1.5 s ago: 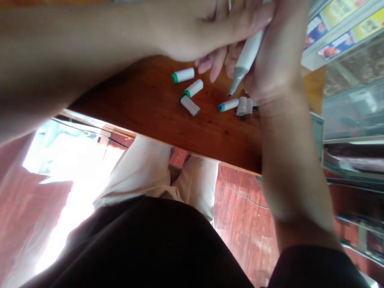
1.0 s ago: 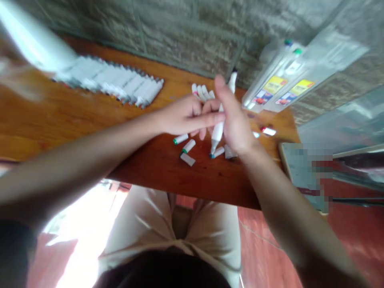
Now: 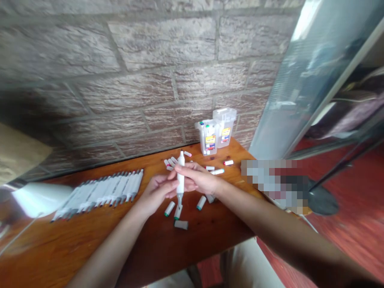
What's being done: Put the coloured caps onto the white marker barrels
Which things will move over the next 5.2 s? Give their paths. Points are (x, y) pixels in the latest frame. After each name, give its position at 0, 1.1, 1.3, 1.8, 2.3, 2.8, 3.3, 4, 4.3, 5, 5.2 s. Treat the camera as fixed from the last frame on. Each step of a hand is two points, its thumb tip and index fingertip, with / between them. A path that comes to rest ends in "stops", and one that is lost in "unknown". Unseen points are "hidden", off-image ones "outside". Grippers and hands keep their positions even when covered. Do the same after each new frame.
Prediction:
white marker barrel: (181, 178) (179, 179) (178, 180) (182, 175) (209, 151) (208, 152) (198, 156) (191, 160) (188, 166) stops
white cap with green end: (170, 209) (170, 209) (170, 209) (170, 209) (170, 209) (171, 211) (174, 184) (178, 179) stops
left hand: (182, 183)/(176, 193) (182, 180)/(185, 189) (182, 178)/(184, 186) (179, 174)/(178, 197) (183, 184)/(172, 194) (180, 207)/(167, 213) (179, 187)/(176, 189) (181, 184)/(180, 184) stops
right hand: (176, 168)/(173, 182) (174, 170)/(168, 181) (174, 169)/(168, 179) (175, 167)/(180, 179) (203, 135)/(208, 152) (201, 138)/(208, 155) (197, 139)/(189, 158) (180, 165)/(186, 173) (177, 170)/(181, 176) stops

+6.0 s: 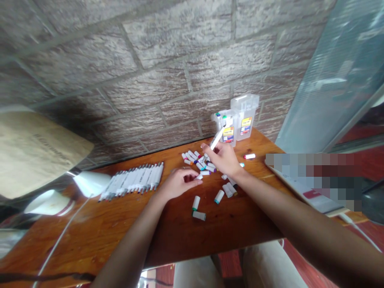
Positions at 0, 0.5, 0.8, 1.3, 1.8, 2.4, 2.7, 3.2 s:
white marker barrel: (215, 142) (214, 144) (201, 159) (203, 158) stops
left hand: (202, 182)/(200, 181) (192, 167)/(190, 178) (189, 163)/(192, 178) (192, 166)/(192, 178) (195, 169)/(192, 179) (196, 171)/(189, 180) stops
right hand: (201, 146)/(210, 158) (203, 144)/(207, 153) (188, 161)/(196, 169) (189, 156)/(197, 167) stops

